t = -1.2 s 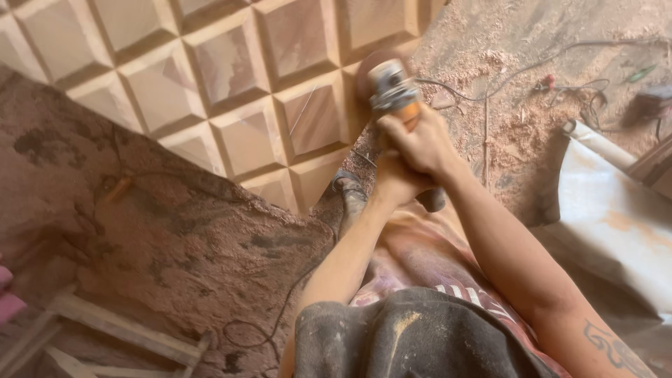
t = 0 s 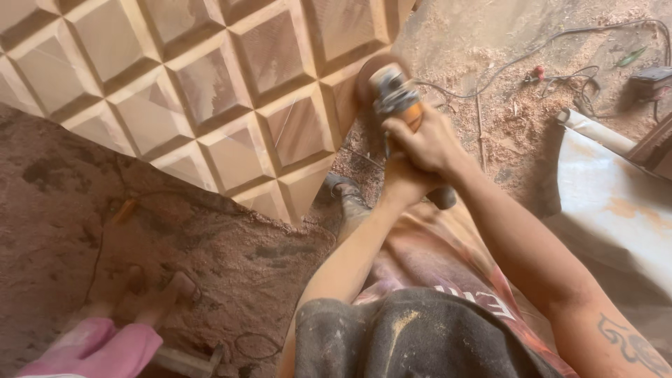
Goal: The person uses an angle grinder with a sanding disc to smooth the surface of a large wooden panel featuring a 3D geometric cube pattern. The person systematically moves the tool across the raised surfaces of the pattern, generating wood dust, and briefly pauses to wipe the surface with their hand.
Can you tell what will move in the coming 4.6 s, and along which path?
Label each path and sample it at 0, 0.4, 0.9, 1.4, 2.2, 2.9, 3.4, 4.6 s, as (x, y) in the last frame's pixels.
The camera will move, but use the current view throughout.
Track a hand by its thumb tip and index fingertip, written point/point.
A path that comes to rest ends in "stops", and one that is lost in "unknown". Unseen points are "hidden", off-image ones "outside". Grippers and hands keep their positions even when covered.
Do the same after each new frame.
orange angle grinder with sanding disc: (407, 112) (403, 108) (407, 106) (412, 115) (377, 133) (489, 66) (438, 40) (244, 104)
left hand: (451, 169)/(429, 147) (457, 157)/(430, 128) (458, 161)/(435, 131) (457, 168)/(440, 149) (443, 171)/(421, 146) (460, 170)/(447, 112) (436, 146)/(422, 113) (277, 154)/(259, 149)
right hand: (387, 127)/(392, 114) (384, 123)/(392, 104) (390, 116)/(394, 104) (393, 125)/(401, 102) (366, 147)/(382, 117) (490, 52)/(477, 55) (436, 33)/(432, 43) unknown

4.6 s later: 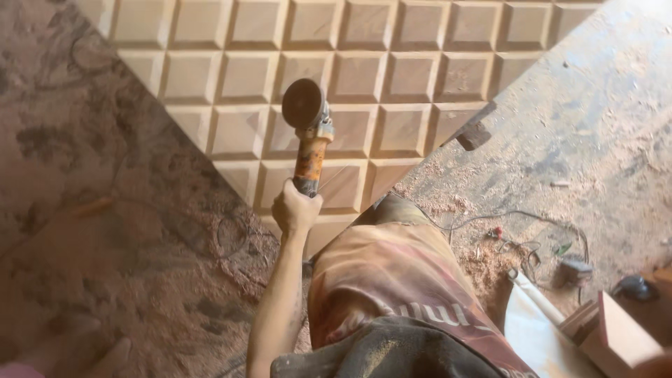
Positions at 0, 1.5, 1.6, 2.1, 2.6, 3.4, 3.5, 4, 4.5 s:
orange angle grinder with sanding disc: (311, 150) (331, 143) (331, 141) (352, 130) (363, 108) (360, 106) (360, 109) (353, 124) (349, 129)
left hand: (316, 194)/(303, 185) (347, 170)/(316, 160) (346, 170)/(317, 158) (358, 156)/(332, 149) (369, 150)/(344, 148) (365, 147)/(339, 145) (366, 147)/(341, 145) (357, 154)/(338, 151) (359, 155)/(337, 154)

